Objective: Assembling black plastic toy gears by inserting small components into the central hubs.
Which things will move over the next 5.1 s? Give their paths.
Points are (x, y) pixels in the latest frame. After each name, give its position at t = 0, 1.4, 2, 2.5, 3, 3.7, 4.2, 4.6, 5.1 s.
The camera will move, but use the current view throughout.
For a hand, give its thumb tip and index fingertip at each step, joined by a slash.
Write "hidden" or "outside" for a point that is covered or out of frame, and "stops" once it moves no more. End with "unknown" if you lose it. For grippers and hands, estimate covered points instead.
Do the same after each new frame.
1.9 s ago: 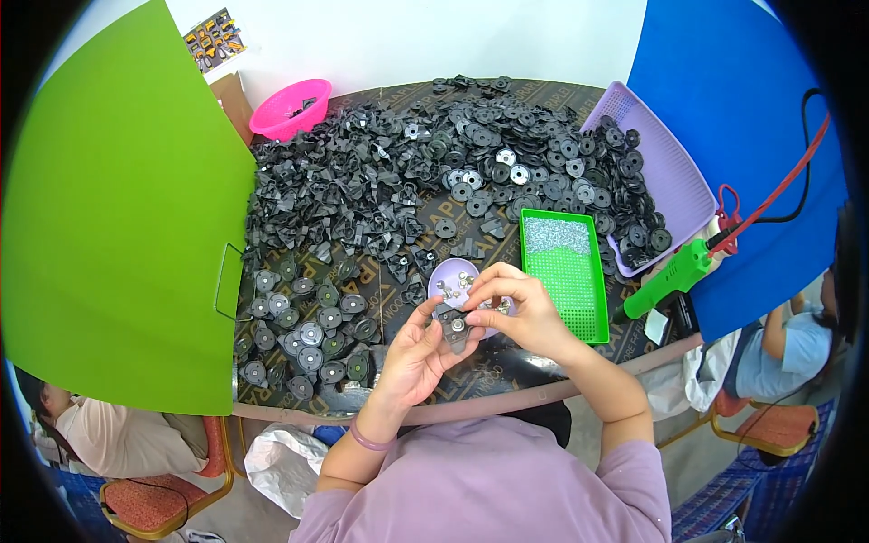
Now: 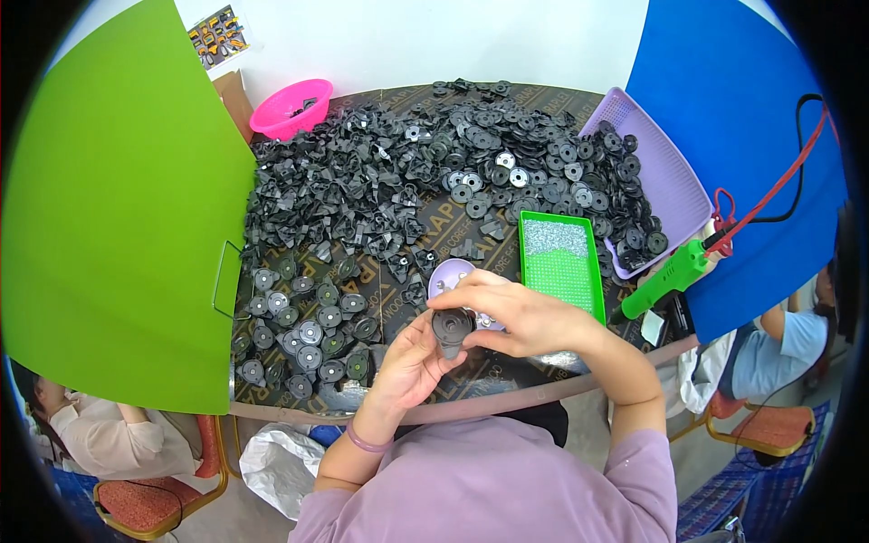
black plastic tapered base: (451, 338) (453, 341) (419, 398) (387, 393) (399, 392) stops
black plastic disc: (452, 324) (454, 332) (419, 393) (388, 389) (400, 390) stops
black plastic tapered base: (414, 292) (414, 292) (414, 292) (414, 292) (409, 291) (390, 327) (393, 329) (403, 322) (406, 320)
left hand: (423, 325)/(450, 306) (426, 329)/(446, 308) (408, 394)/(412, 371) (352, 380)/(353, 369) (371, 352)/(367, 331) (366, 330)/(380, 304) (369, 329)/(386, 305) (379, 319)/(396, 296) (383, 317)/(400, 296)
right hand: (473, 343)/(437, 300) (475, 350)/(449, 320) (448, 400)/(444, 392) (417, 396)/(405, 385) (416, 304)/(407, 280) (470, 212)/(473, 199) (478, 257)/(481, 256) (472, 287)/(470, 282) (473, 284)/(470, 277)

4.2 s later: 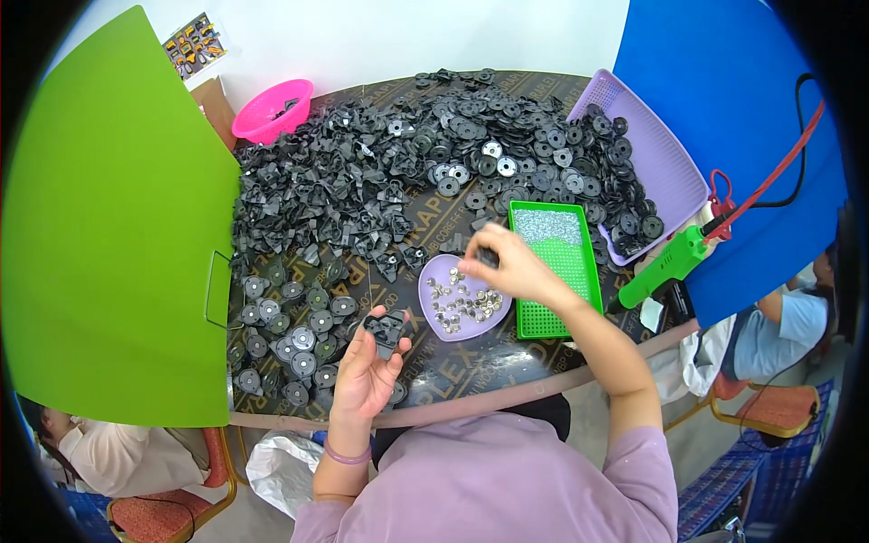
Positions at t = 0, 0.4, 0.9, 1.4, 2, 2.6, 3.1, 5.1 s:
black plastic tapered base: (384, 333) (394, 324) (397, 323) (409, 322) (420, 322) (440, 332) (444, 335) hidden
black plastic disc: (486, 258) hidden hidden hidden hidden hidden (496, 293) hidden
left hand: (361, 332)/(377, 307) (370, 322)/(387, 297) (374, 320)/(391, 296) (387, 320)/(403, 296) (399, 321)/(417, 299) (420, 327)/(445, 306) (421, 330)/(443, 307) (417, 396)/(417, 376)
right hand: (468, 252)/(472, 250) (465, 282)/(463, 277) (466, 279)/(462, 272) (470, 289)/(467, 284) (470, 303)/(468, 296) (461, 341)/(455, 330) (502, 279)/(486, 261) (390, 315)/(385, 305)

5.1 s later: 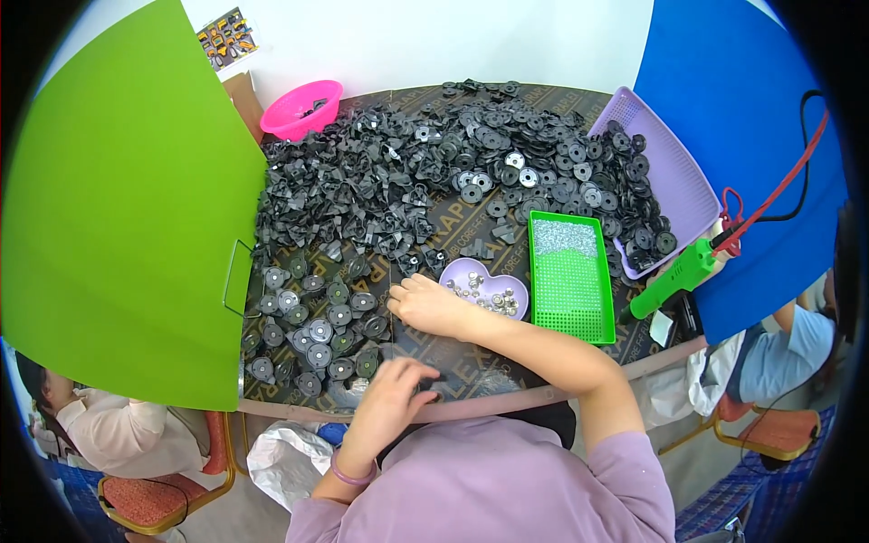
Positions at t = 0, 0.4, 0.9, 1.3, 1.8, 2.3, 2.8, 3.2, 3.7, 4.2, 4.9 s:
black plastic tapered base: (433, 258) (435, 290) (437, 340) (427, 336) (436, 329) (461, 335) (449, 334) (440, 332) (445, 327) (459, 325) (461, 340)
black plastic disc: hidden hidden (497, 206) (497, 206) (497, 206) (497, 206) (493, 208) (491, 209) (475, 223) (466, 316) (463, 333)
small metal insert: hidden hidden hidden hidden (475, 281) (465, 329) (447, 331) (439, 327) (443, 322) hidden hidden
left hand: (428, 394)/(430, 374) (435, 393)/(436, 373) (408, 339)/(428, 317) (406, 341)/(421, 310) (415, 324)/(433, 303) (446, 327)/(467, 309) (420, 324)/(446, 311) (412, 326)/(435, 308) (421, 327)/(437, 304) (447, 335)/(447, 308) (445, 343)/(450, 320)
right hand: (406, 314)/(401, 304) (429, 265)/(434, 242) (462, 314)/(439, 274) (479, 285)/(478, 284) (484, 289)/(482, 279) (480, 337)/(472, 323) (503, 224)/(498, 217) (498, 217)/(497, 209) (481, 215)/(483, 225) (454, 350)/(461, 300) (473, 362)/(464, 326)

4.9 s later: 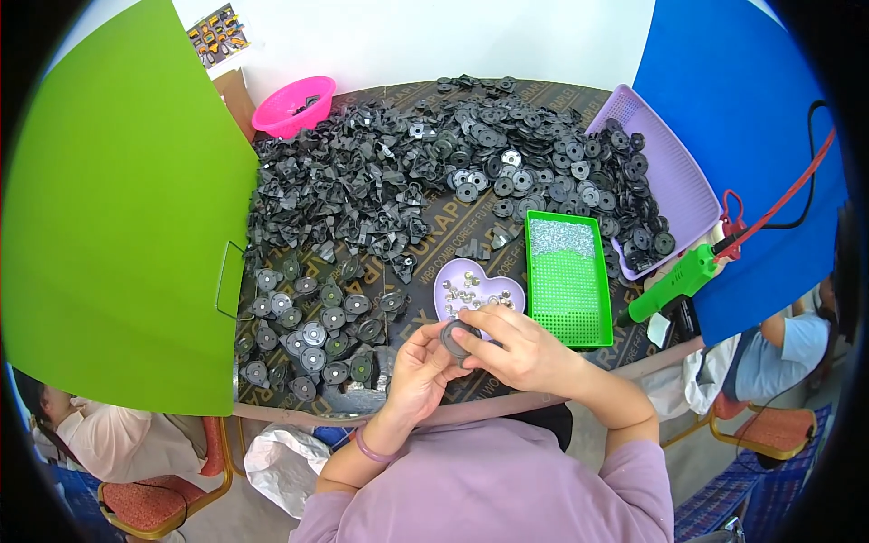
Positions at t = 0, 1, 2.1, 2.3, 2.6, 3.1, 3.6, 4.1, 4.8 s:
black plastic tapered base: (458, 343) (390, 357) hidden hidden hidden hidden hidden hidden hidden
black plastic disc: (460, 339) (388, 355) hidden hidden hidden hidden hidden hidden hidden
black plastic tapered base: (403, 267) (403, 267) (442, 370) (427, 362) (423, 353) (454, 328) stops
small metal insert: hidden hidden hidden hidden hidden (481, 276) (454, 328) stops
left hand: (442, 348)/(447, 324) (407, 403)/(403, 392) (420, 358)/(449, 343) (403, 353)/(428, 335) (400, 346)/(423, 327) (430, 323)/(449, 308) (438, 328)/(453, 305) (430, 329)/(445, 305) (425, 329)/(442, 305)
right hand: (471, 367)/(461, 330) (412, 367)/(406, 354) (489, 281)/(484, 269) (471, 302)/(473, 299) (476, 291)/(476, 289) (489, 281)/(486, 275) (473, 340)/(464, 329) (506, 230)/(512, 219) (494, 208)/(494, 206)

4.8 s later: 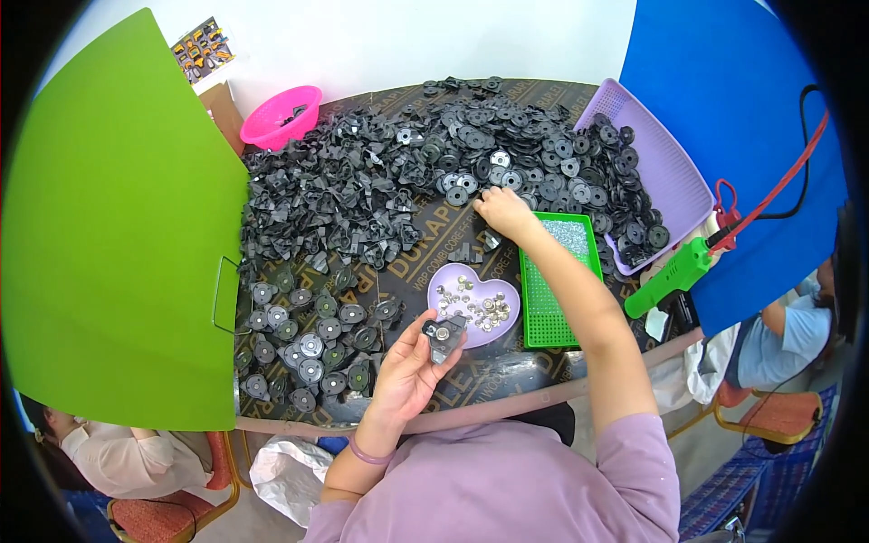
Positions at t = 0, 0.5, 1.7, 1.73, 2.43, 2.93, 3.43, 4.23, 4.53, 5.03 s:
black plastic tapered base: (444, 335) (445, 336) (463, 358) (465, 361) (460, 361) (463, 366) (466, 368) (402, 299) (384, 278) (384, 278)
black plastic disc: (482, 202) (467, 216) (464, 350) (466, 354) (461, 355) (462, 359) (465, 361) (401, 293) (384, 276) (384, 276)
left hand: (419, 336)/(435, 311) (419, 335)/(435, 312) (447, 352)/(463, 330) (445, 353)/(461, 331) (441, 354)/(453, 333) (444, 355)/(457, 335) (443, 362)/(457, 337) (352, 361)/(339, 338) (347, 362)/(336, 345) (366, 353)/(356, 328)
right hand: (483, 210)/(483, 208) (465, 227)/(456, 211) (484, 370)/(488, 353) (484, 371)/(489, 354) (486, 372)/(482, 357) (492, 373)/(486, 360) (492, 375)/(489, 365) (398, 283)/(395, 276) (385, 253)/(378, 253) (415, 219)/(418, 206)

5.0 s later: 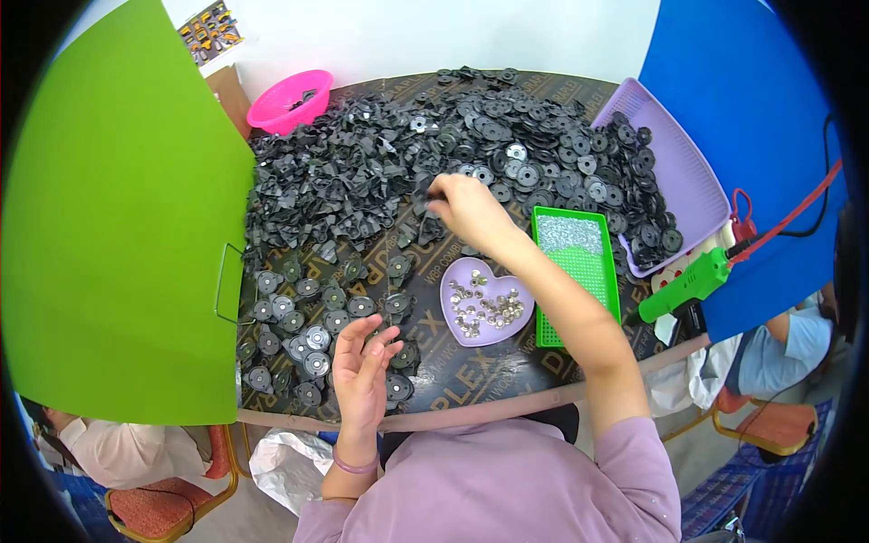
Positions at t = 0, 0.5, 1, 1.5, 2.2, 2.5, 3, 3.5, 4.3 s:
black plastic tapered base: (425, 200) (458, 287) (476, 346) (466, 345) (481, 347) (477, 346) (447, 346) (472, 341) (488, 366)
black plastic disc: hidden (508, 193) (508, 193) (508, 193) (508, 193) (508, 193) (497, 190) (526, 294) (507, 362)
small metal insert: hidden hidden hidden hidden (487, 345) (474, 344) (445, 344) (469, 337) hidden
left hand: (380, 346)/(370, 320) (425, 336)/(435, 319) (455, 349)/(466, 330) (443, 346)/(458, 325) (460, 343)/(483, 324) (454, 342)/(475, 321) (422, 345)/(445, 321) (444, 338)/(467, 315) (466, 341)/(496, 342)
right hand: (434, 209)/(438, 197) (479, 292)/(476, 284) (512, 313)/(509, 310) (502, 298)/(503, 294) (503, 352)/(499, 346) (518, 236)/(519, 226) (499, 189)/(503, 193) (530, 317)/(531, 284) (516, 387)/(490, 333)

